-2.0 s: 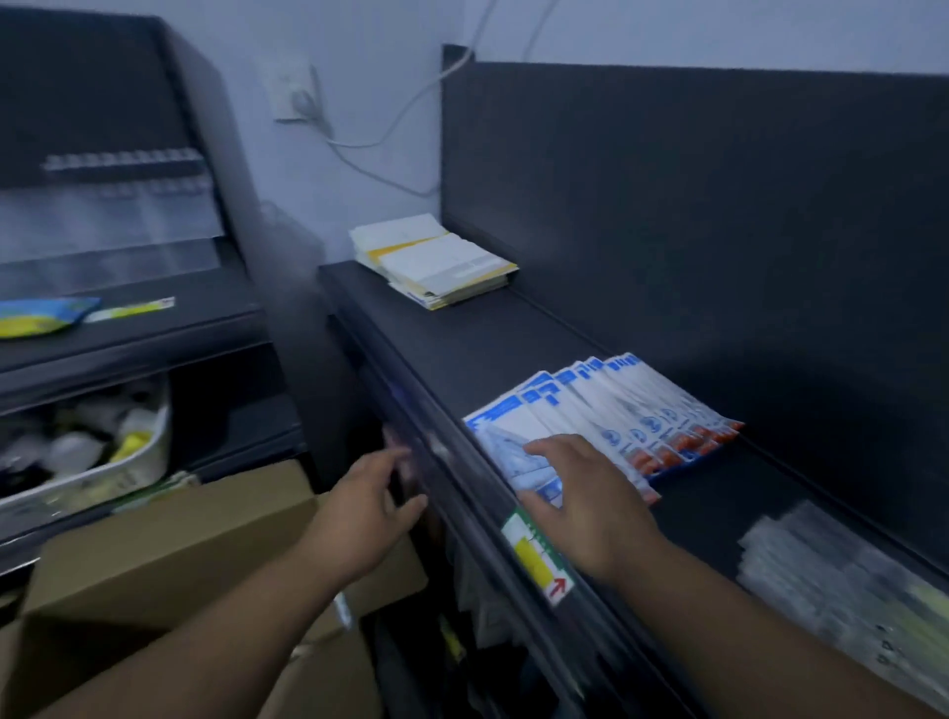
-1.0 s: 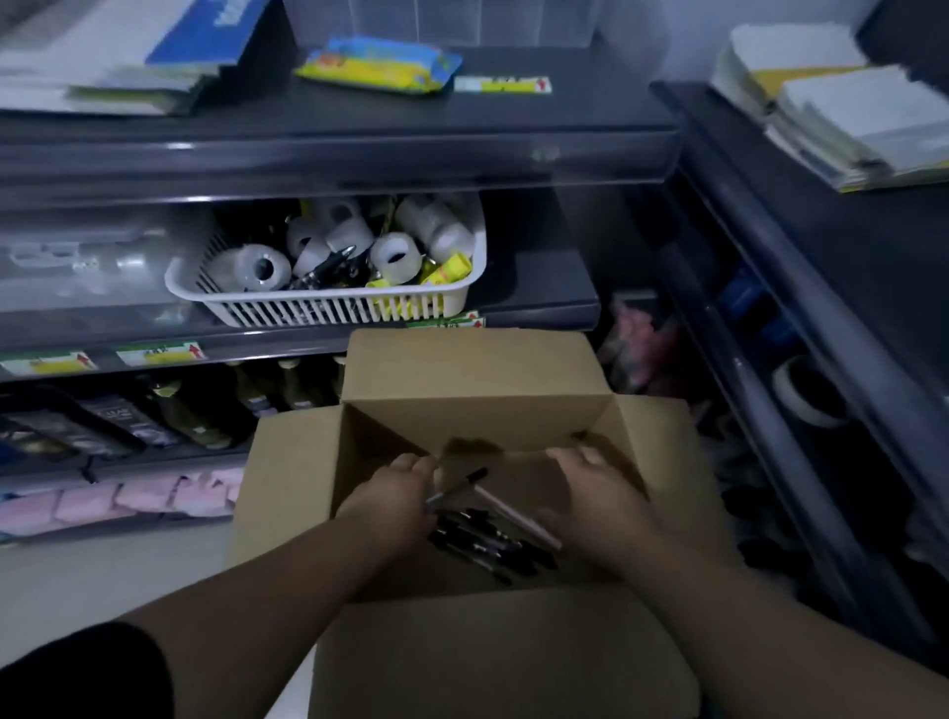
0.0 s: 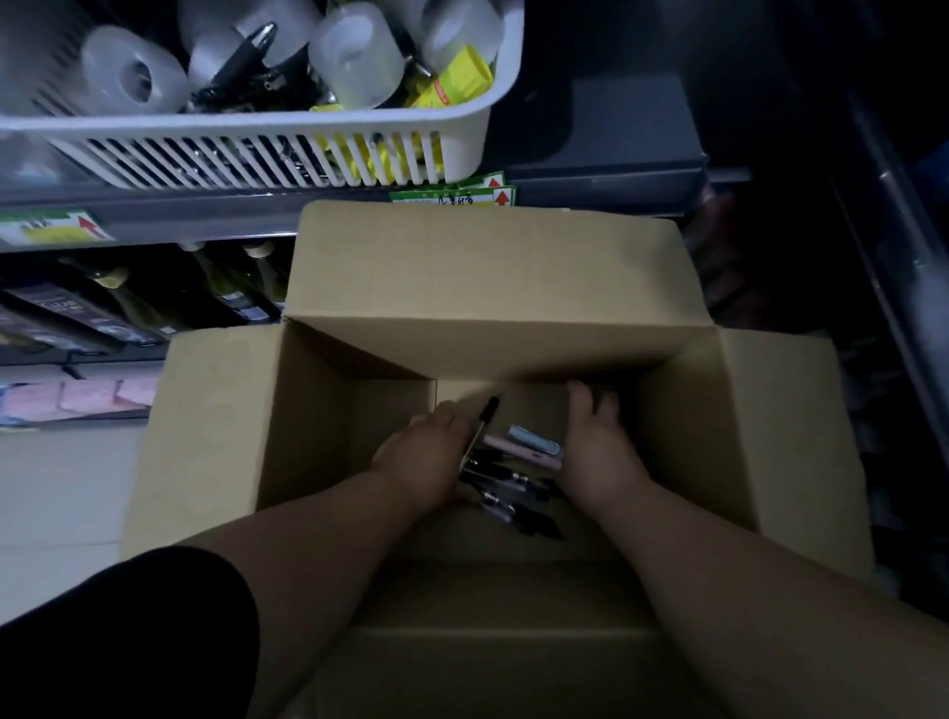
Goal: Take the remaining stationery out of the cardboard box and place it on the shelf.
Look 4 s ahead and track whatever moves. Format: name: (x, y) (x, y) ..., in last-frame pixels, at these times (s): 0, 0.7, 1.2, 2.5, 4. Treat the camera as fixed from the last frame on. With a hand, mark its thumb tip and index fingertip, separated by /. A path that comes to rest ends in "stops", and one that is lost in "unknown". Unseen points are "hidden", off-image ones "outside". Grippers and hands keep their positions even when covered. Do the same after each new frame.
pink pen: (543, 460) (568, 441) (567, 441) hidden hidden
light blue pen: (552, 448) (597, 466) (598, 465) hidden hidden
bunch of black pens: (501, 491) (504, 494) (500, 456) hidden hidden
left hand: (478, 492)/(473, 420) (486, 501)/(505, 412) (472, 445)/(481, 424) unknown
right hand: (559, 465)/(568, 387) (565, 457)/(575, 437) (557, 455)/(575, 426) unknown

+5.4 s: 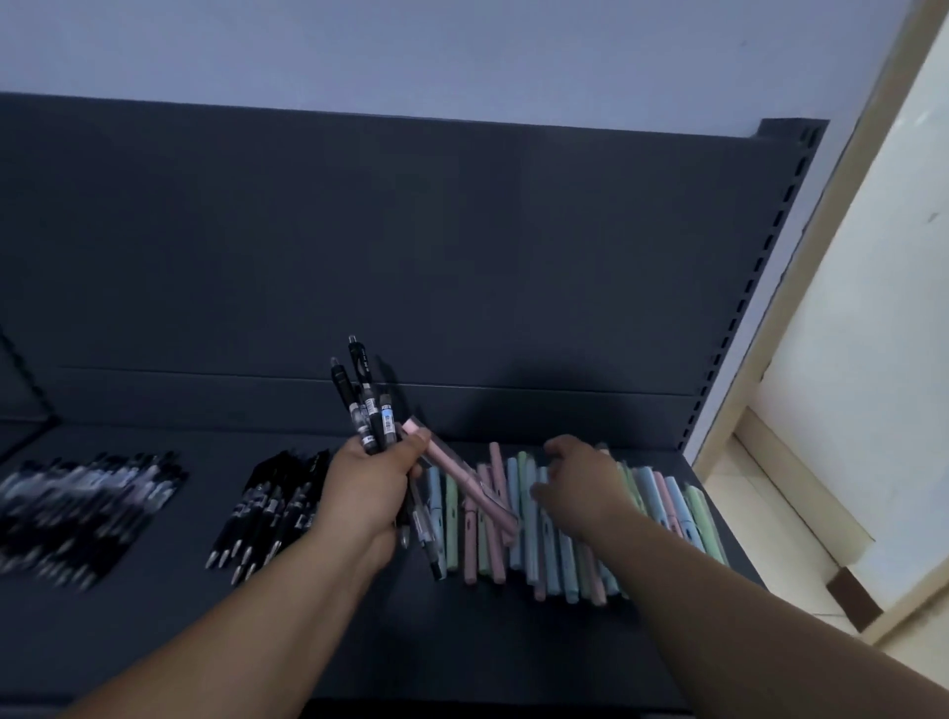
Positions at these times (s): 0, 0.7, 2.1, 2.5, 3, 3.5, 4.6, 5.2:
pink pen: (461, 476) (555, 454) hidden hidden hidden hidden hidden hidden
bunch of black pens: (381, 445) (452, 505) (426, 474) (499, 493) (499, 526) (456, 543) outside outside
left hand: (426, 430)/(415, 437) (492, 487)/(482, 494) (458, 458)/(459, 480) (527, 499)/(504, 488) (517, 539)/(502, 537) (475, 558)/(474, 549) outside outside
right hand: (541, 478)/(545, 447) (554, 446)/(543, 455) (545, 503)/(533, 503) (533, 474)/(531, 501) (524, 508)/(529, 536) (473, 521)/(466, 535) (88, 468)/(81, 481) (43, 455)/(64, 470)

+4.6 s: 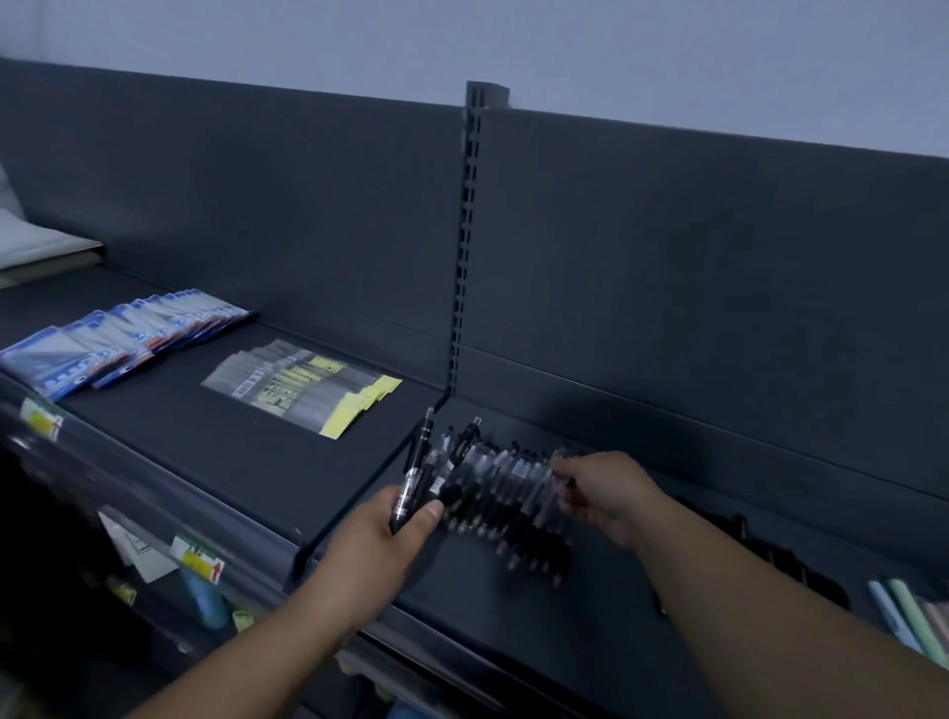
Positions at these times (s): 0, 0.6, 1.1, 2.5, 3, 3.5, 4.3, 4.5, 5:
bunch of black pens: (421, 480) (446, 474) (491, 488) (460, 470) (496, 465) (491, 459) hidden hidden hidden
left hand: (434, 495)/(433, 495) (457, 488)/(454, 511) (512, 499)/(530, 514) (481, 480)/(491, 489) (502, 465)/(490, 479) (507, 457)/(510, 462) (744, 563)/(735, 520) (765, 606)/(753, 544) (759, 600)/(749, 550)
right hand: (549, 465)/(550, 477) (532, 446)/(533, 461) (536, 468)/(531, 478) (581, 492)/(587, 498) (539, 520)/(539, 522) (564, 506)/(560, 509) (793, 521)/(776, 540) (826, 555)/(828, 585) (820, 612)/(822, 577)

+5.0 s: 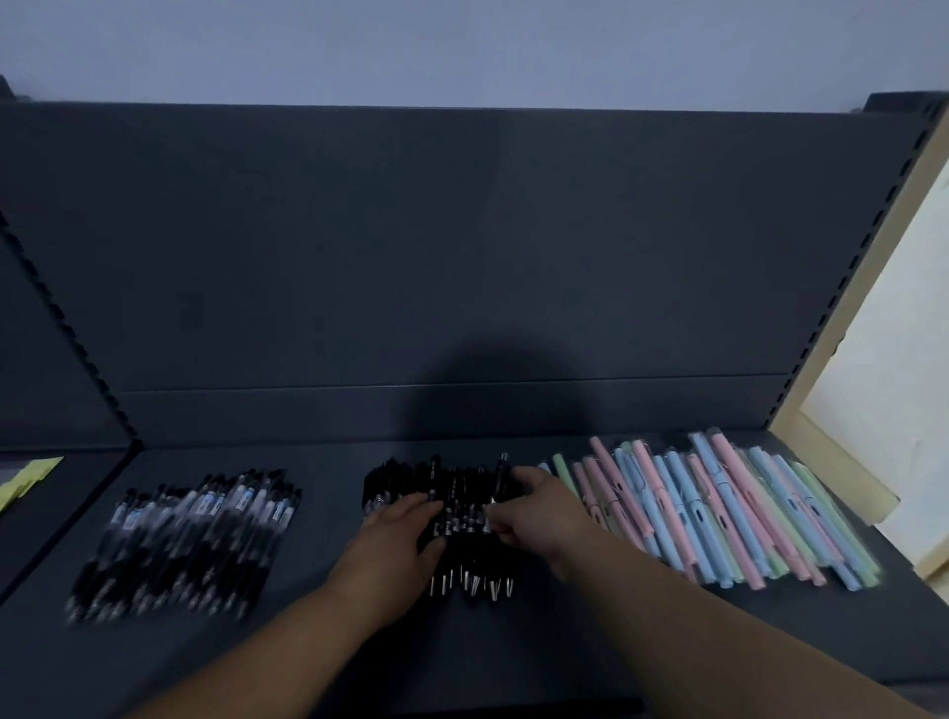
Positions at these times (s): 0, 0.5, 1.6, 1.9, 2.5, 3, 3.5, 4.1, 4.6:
left hand: (443, 527)/(440, 484) (431, 533)/(433, 484) (432, 525)/(406, 466) (435, 576)/(444, 488) (449, 552)/(433, 532) (586, 565)/(560, 470) (676, 578)/(609, 469) (694, 591)/(637, 465) (745, 605)/(683, 471)
right hand: (486, 514)/(493, 481) (454, 607)/(467, 498) (444, 545)/(487, 460) (445, 603)/(476, 478) (449, 576)/(475, 479) (604, 468)/(605, 439) (587, 457)/(570, 426) (639, 424)/(624, 398) (779, 606)/(714, 456)

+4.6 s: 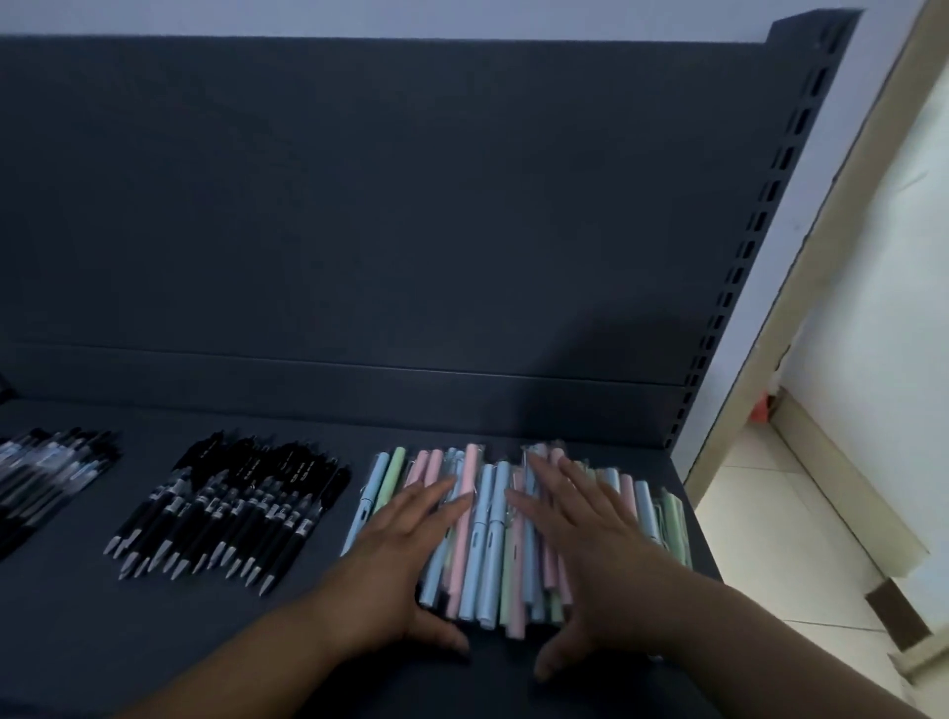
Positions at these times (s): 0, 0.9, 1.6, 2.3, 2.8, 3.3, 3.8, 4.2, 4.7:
left hand: (473, 655)/(478, 483) (482, 644)/(471, 483) (453, 605)/(442, 482) (568, 660)/(565, 500) (600, 635)/(594, 508) (587, 629)/(575, 495) (403, 530)/(378, 467) (149, 524)/(128, 461) (178, 514)/(193, 446)
right hand: (529, 663)/(507, 471) (491, 578)/(506, 452) (429, 454)/(453, 466) (623, 550)/(650, 457) (606, 647)/(620, 487) (588, 625)/(605, 489) (493, 550)/(502, 462) (213, 547)/(267, 458) (139, 495)/(264, 434)

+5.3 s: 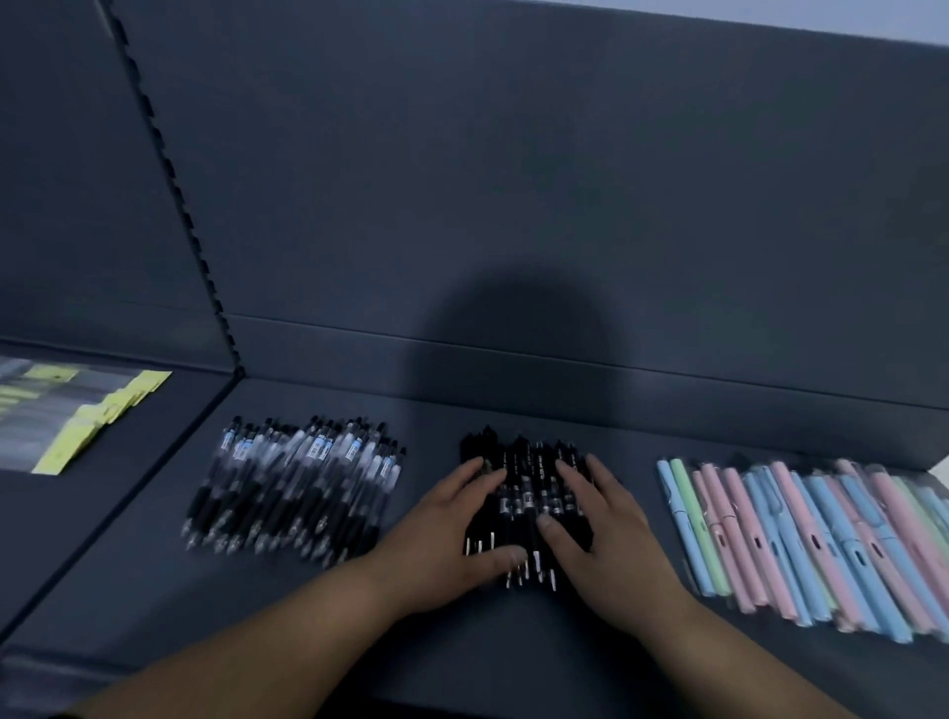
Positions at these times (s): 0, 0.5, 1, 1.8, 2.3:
left hand: (523, 550)/(508, 457) (520, 576)/(512, 476) (483, 559)/(474, 466) (258, 498)/(258, 419) (210, 557)/(270, 454)
right hand: (541, 516)/(559, 452) (535, 557)/(553, 474) (507, 537)/(541, 460) (252, 560)/(359, 436) (239, 536)/(339, 446)

